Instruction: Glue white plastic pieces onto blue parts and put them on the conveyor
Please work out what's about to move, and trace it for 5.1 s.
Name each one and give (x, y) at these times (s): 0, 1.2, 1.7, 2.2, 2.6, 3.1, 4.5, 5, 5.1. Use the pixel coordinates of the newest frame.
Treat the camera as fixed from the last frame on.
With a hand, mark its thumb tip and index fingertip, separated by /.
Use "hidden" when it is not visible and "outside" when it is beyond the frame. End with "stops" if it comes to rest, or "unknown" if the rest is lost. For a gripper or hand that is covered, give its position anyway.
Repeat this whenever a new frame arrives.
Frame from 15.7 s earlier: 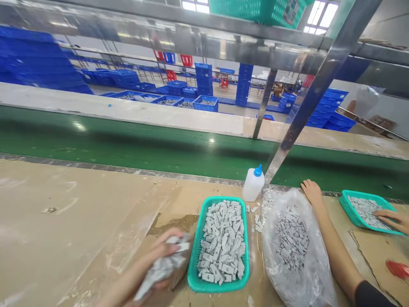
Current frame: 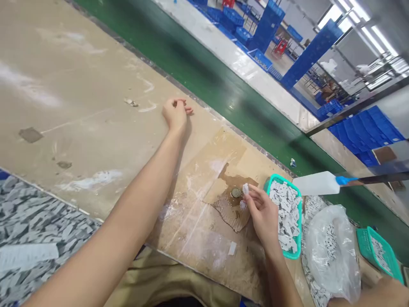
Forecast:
small white plastic piece: (245, 188) (234, 190) (234, 190) (238, 188) (241, 187) (241, 188) (253, 187) (249, 186) (248, 185)
blue part with white ends: (293, 162) (293, 162) (293, 162) (293, 162) (272, 138) (282, 137) (257, 188) stops
right hand: (246, 195)/(246, 186) (238, 198)/(234, 192) (238, 199)/(233, 193) (242, 198)/(236, 189) (245, 198)/(237, 187) (245, 198)/(237, 187) (260, 202)/(259, 188) (257, 200)/(252, 187) (256, 199)/(249, 186)

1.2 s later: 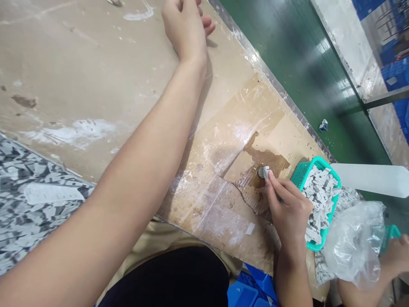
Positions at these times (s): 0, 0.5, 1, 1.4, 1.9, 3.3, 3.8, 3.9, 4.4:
small white plastic piece: (266, 171) (264, 171) (272, 170) (276, 170) (276, 171) (306, 180) (296, 175) (294, 173) (308, 170)
blue part with white ends: (323, 125) (323, 125) (323, 125) (340, 102) (375, 97) (331, 194) (338, 198) (334, 195) (343, 197)
right hand: (270, 183)/(264, 174) (269, 183)/(262, 174) (276, 185)/(269, 171) (280, 186)/(271, 169) (280, 185)/(270, 168) (306, 198)/(326, 188) (302, 195)/(307, 180) (300, 193)/(301, 176) (316, 187)/(309, 168)

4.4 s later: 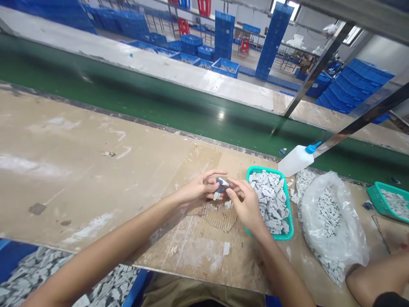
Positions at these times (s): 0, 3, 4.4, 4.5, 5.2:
blue part with white ends: (220, 188) (100, 99) stops
blue part with white ends: hidden (215, 151) (216, 131) (210, 127) (202, 169)
right hand: (231, 188)/(226, 179) (216, 200)/(214, 198) (220, 197)/(213, 191) (220, 198)/(212, 192) (223, 195)/(216, 189)

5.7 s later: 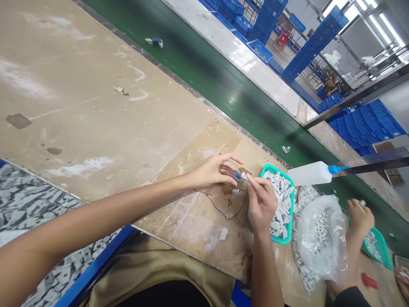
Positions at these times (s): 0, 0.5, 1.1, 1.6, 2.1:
small white plastic piece: (244, 176) (238, 176) (238, 175) (232, 157) hidden
blue part with white ends: (236, 176) (236, 181) (235, 180) (230, 164) (239, 110)
left hand: (237, 187)/(242, 167) (237, 190)/(242, 169) (238, 185)/(242, 164) (231, 162)/(230, 157) (243, 112)/(238, 109)
right hand: (252, 186)/(247, 174) (247, 186)/(240, 176) (246, 184)/(241, 171) (286, 191)/(280, 183) (264, 202)/(263, 193)

